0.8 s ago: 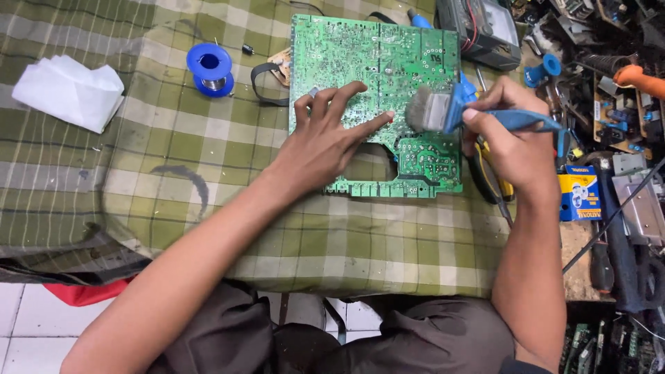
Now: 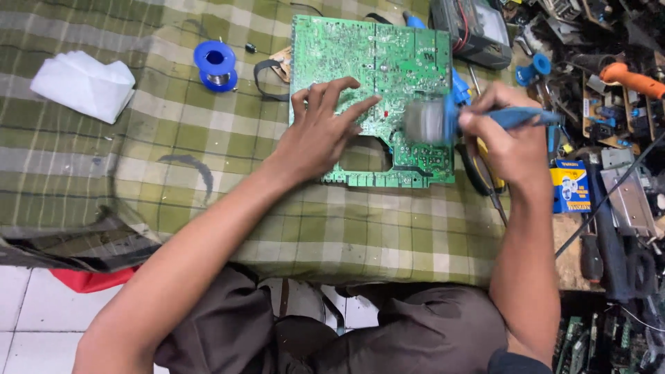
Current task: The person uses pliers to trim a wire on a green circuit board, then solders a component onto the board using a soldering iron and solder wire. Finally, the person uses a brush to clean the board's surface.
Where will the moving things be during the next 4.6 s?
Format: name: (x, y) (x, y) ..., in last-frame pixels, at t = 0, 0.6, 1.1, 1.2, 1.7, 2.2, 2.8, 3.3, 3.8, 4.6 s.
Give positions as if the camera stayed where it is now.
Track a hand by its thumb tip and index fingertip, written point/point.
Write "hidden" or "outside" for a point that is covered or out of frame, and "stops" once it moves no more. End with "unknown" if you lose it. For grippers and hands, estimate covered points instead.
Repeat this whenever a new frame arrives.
blue-handled brush: (468, 118) (370, 152) (355, 172) (353, 190) (366, 164) (516, 59) hidden hidden hidden hidden
green and tan circuit board: (372, 100) (372, 100) (372, 100) (372, 100) (372, 100) (372, 100) (377, 100) (457, 42) (400, 150) (335, 204)
left hand: (354, 126)/(377, 98) (277, 122)/(316, 62) (299, 98)/(317, 69) (303, 94)/(316, 68) (266, 105)/(307, 63) (287, 94)/(311, 65) (325, 89)/(303, 58) (340, 77)/(302, 4) (298, 226)/(268, 115) (279, 260)/(219, 205)
right hand: (463, 116)/(480, 124) (358, 144)/(379, 158) (344, 165)/(366, 175) (346, 181)/(368, 191) (356, 156)/(378, 169) (528, 84)/(521, 99) (457, 97)/(453, 106) (551, 83)/(553, 94) (494, 168)/(485, 161) (439, 244)/(439, 214)

